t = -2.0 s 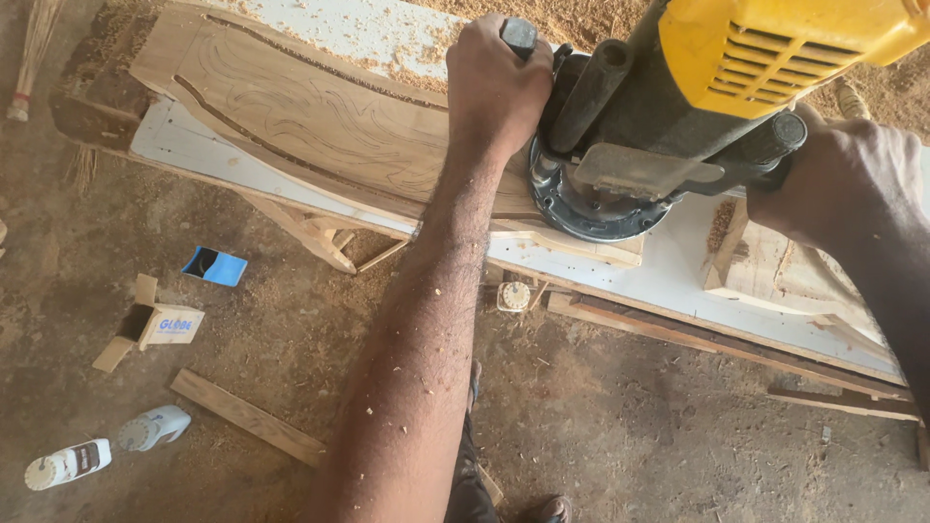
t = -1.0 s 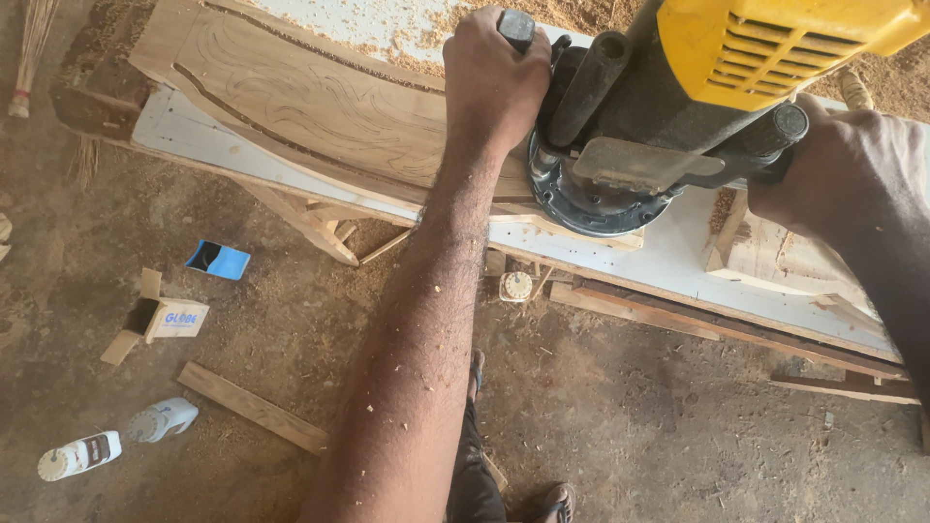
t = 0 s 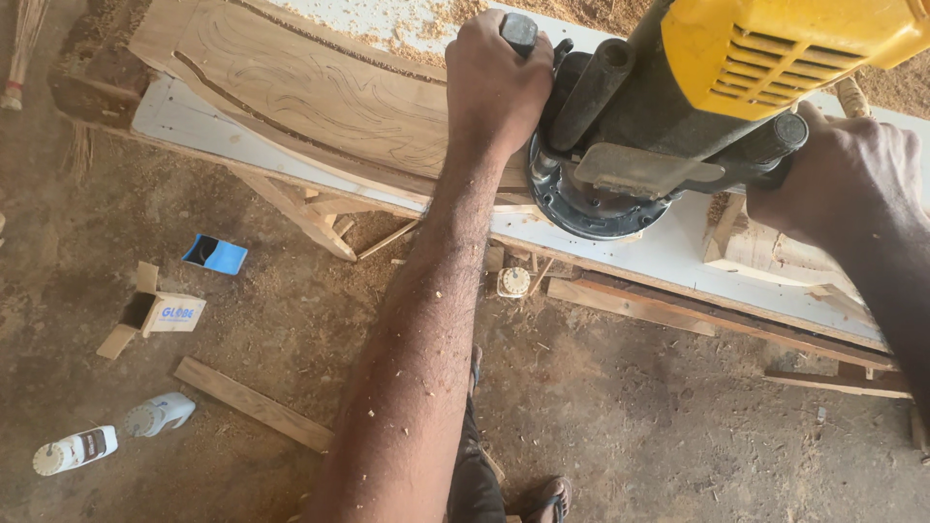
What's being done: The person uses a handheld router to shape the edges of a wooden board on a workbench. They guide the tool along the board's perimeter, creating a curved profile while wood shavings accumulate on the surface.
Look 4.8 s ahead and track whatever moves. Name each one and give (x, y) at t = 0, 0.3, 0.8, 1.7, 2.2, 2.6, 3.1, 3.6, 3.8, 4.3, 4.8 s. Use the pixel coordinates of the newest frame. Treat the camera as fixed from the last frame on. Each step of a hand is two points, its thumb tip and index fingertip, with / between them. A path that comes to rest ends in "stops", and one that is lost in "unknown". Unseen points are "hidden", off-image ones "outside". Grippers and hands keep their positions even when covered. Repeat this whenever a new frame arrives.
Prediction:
yellow and black handheld router: (674, 106) (674, 109) (673, 114) (670, 129) (673, 135) (672, 142) (675, 144) (693, 44) outside outside outside
left hand: (542, 37)/(533, 48) (541, 44)/(535, 51) (540, 48)/(530, 55) (540, 63)/(527, 63) (543, 74)/(533, 79) (541, 76)/(530, 79) (542, 90)/(532, 92) (541, 18)/(537, 44) outside outside outside
right hand: (750, 190)/(802, 133) (748, 193)/(806, 137) (743, 195)/(797, 141) (752, 204)/(798, 156) (753, 212)/(803, 165) (748, 214)/(804, 176) (762, 219)/(799, 182) (792, 141)/(806, 132) (815, 4)/(834, 13) outside (688, 66)/(670, 63)

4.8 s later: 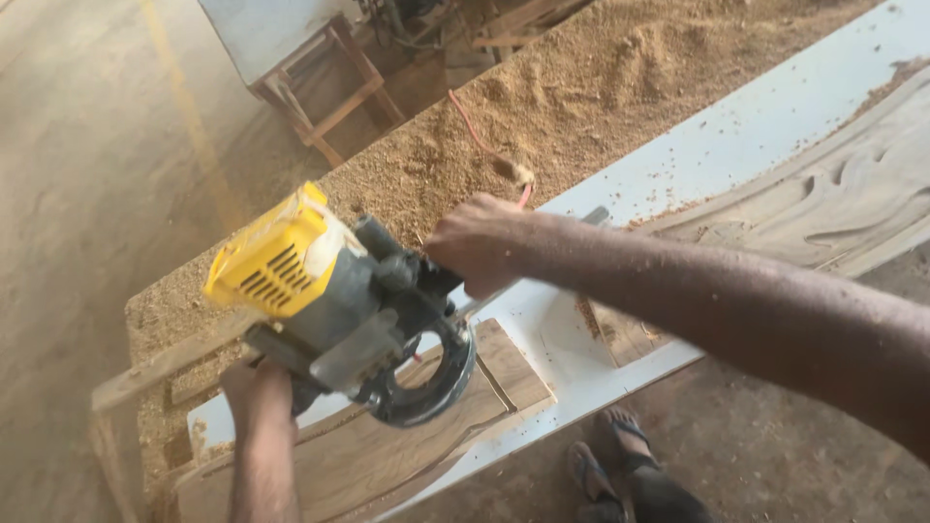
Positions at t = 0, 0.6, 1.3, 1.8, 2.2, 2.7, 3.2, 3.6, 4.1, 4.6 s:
yellow and black handheld router: (331, 308) (442, 320) (488, 263) (478, 269) (478, 265) (481, 273) (482, 272) (483, 267) (478, 261) (472, 249)
left hand: (287, 347)/(294, 346) (351, 346)/(358, 356) (375, 310)/(379, 320) (368, 315)/(369, 322) (370, 316)/(370, 325) (370, 322)/(373, 331) (369, 323)/(373, 336) (370, 319)/(373, 325) (366, 315)/(371, 317) (359, 309)/(358, 314)
right hand: (476, 266)/(466, 269) (558, 273)/(543, 256) (580, 239)/(569, 212) (576, 243)/(550, 209) (580, 242)/(554, 206) (581, 250)/(552, 212) (585, 247)/(560, 206) (590, 241)/(561, 201) (576, 232)/(568, 199) (566, 215)/(558, 197)

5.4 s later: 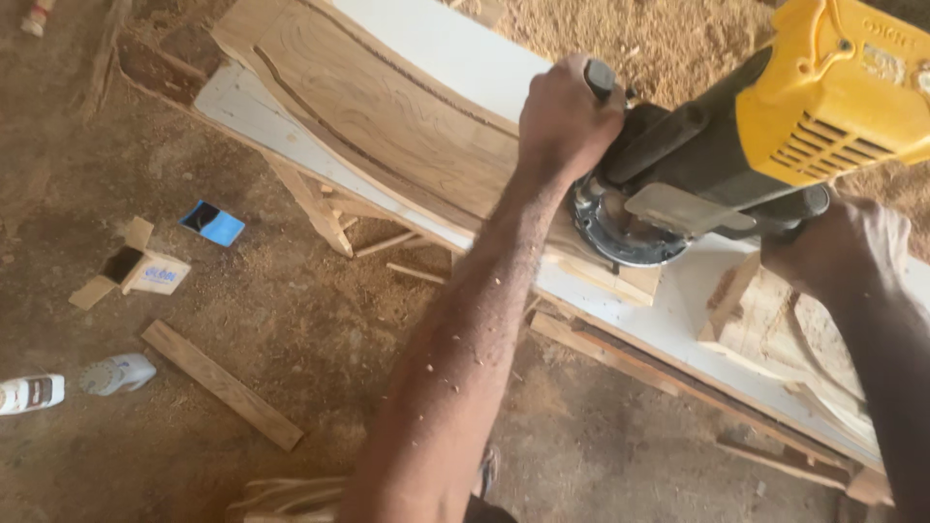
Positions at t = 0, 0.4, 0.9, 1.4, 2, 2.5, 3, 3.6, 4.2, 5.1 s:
yellow and black handheld router: (727, 160) (729, 168) (711, 163) (629, 100) outside outside outside outside outside outside
left hand: (616, 86)/(598, 87) (624, 90)/(607, 91) (629, 100)/(604, 102) (538, 53)/(523, 60) outside outside outside outside outside outside
right hand: (770, 228)/(787, 202) (771, 224)/(790, 207) (746, 232)/(760, 223) (671, 166)/(677, 164) (475, 10)/(478, 10) (463, 57)/(467, 51) (487, 50)/(496, 53) (477, 61)/(493, 38) (496, 76)/(517, 30) (499, 83)/(526, 34)

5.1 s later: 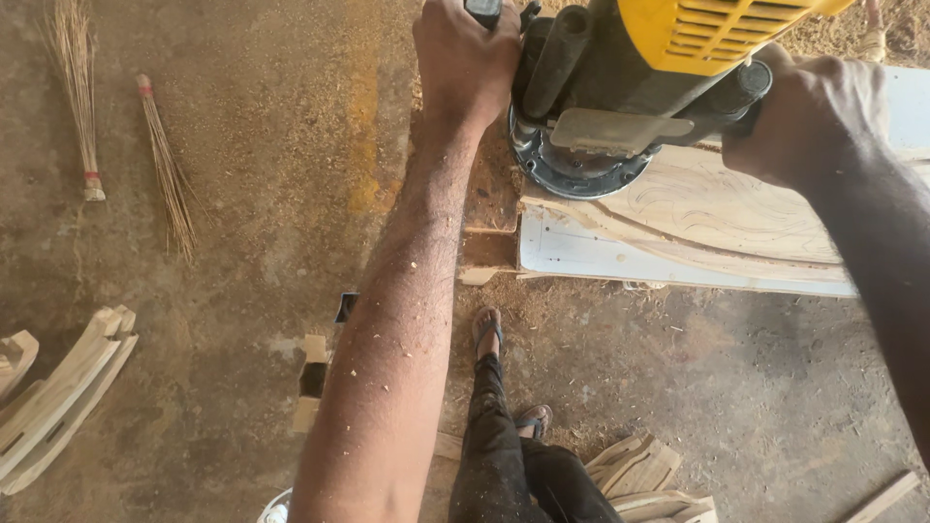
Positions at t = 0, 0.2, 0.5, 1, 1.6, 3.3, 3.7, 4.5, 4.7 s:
yellow and black handheld router: (639, 70) (640, 71) (638, 74) (636, 78) (632, 81) (631, 83) (632, 85) outside outside
left hand: outside (509, 5)/(489, 20) (506, 9)/(490, 32) (495, 18)/(490, 42) (486, 34)/(477, 48) unknown
right hand: (741, 131)/(760, 69) (743, 135)/(763, 61) (738, 131)/(759, 71) (744, 132)/(761, 70) (743, 128)/(765, 68) (743, 132)/(787, 76) (747, 133)/(777, 73) (805, 65)/(831, 42) (891, 68)/(922, 52)

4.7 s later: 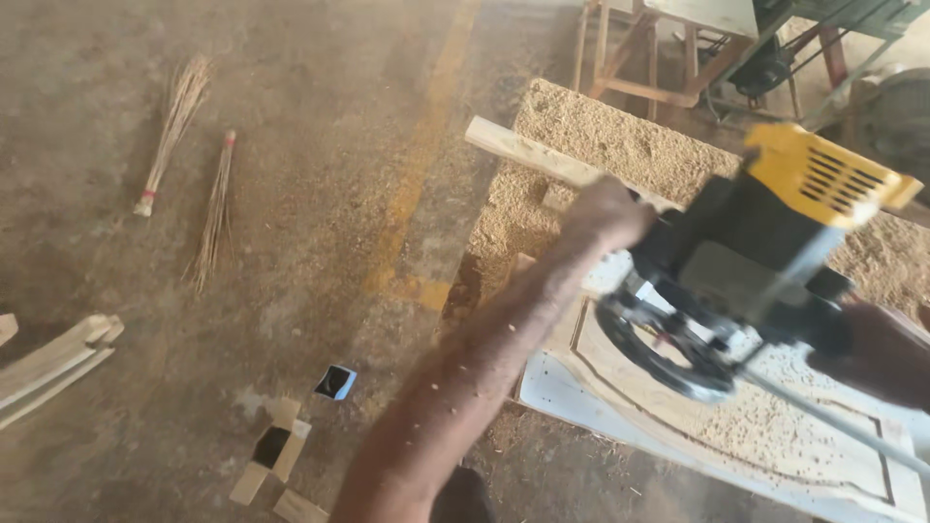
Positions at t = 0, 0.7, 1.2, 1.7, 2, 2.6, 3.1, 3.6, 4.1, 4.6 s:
yellow and black handheld router: (759, 254) (906, 414) (895, 396) (885, 378) (854, 376) (812, 315) (828, 332) (826, 313) (822, 312) (824, 305)
left hand: (650, 213)/(623, 222) (853, 391)/(827, 405) outside (799, 345)/(786, 340) (775, 362)/(752, 359) (735, 320)/(714, 313) (760, 335)/(742, 334) (768, 332)/(741, 330) (755, 323)/(733, 320) (765, 322)/(741, 322)

